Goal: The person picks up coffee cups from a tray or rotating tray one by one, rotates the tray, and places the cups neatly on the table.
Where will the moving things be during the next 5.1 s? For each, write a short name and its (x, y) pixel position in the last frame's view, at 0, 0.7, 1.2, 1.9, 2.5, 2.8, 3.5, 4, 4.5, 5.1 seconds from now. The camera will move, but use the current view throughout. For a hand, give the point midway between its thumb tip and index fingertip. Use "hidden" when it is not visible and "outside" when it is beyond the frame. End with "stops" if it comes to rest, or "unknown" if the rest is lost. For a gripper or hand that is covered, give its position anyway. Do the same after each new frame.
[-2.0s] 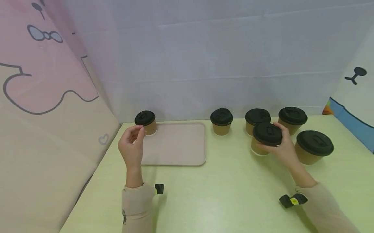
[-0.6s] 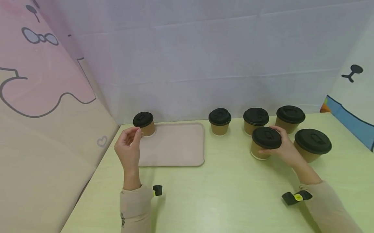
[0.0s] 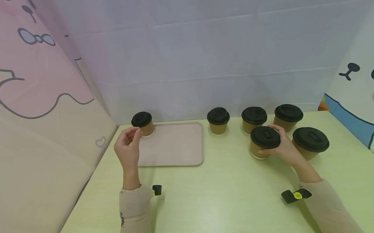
right hand: (265, 137) (265, 139) (265, 139) (268, 137) (270, 134) (270, 133) (276, 126) (279, 124) (270, 130) (267, 134)

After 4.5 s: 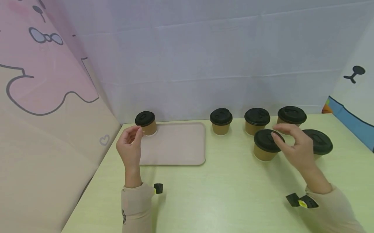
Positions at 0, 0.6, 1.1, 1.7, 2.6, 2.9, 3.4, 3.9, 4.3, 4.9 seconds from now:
left hand: (139, 128) (141, 128) (142, 128) (140, 128) (127, 120) (130, 117) (140, 119) (142, 120) (144, 119) (147, 120)
right hand: (273, 131) (269, 134) (268, 137) (267, 137) (284, 130) (286, 131) (278, 134) stops

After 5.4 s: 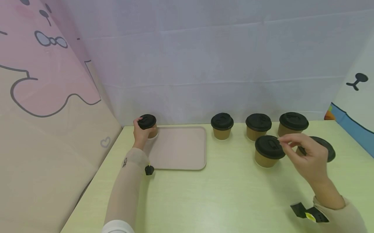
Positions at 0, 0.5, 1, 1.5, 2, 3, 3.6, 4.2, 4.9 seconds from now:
brown paper coffee cup with black lid: (148, 126) (148, 126) (149, 126) (150, 125) (163, 122) (192, 134) (201, 136) (204, 137) (212, 141)
left hand: (148, 123) (148, 122) (148, 122) (148, 121) (162, 119) (191, 132) (200, 135) (204, 136) (211, 139)

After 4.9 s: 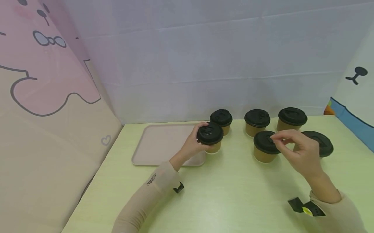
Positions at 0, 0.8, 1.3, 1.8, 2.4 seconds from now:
brown paper coffee cup with black lid: (210, 138) (220, 145) (225, 149) stops
left hand: (210, 135) (219, 142) (225, 146) stops

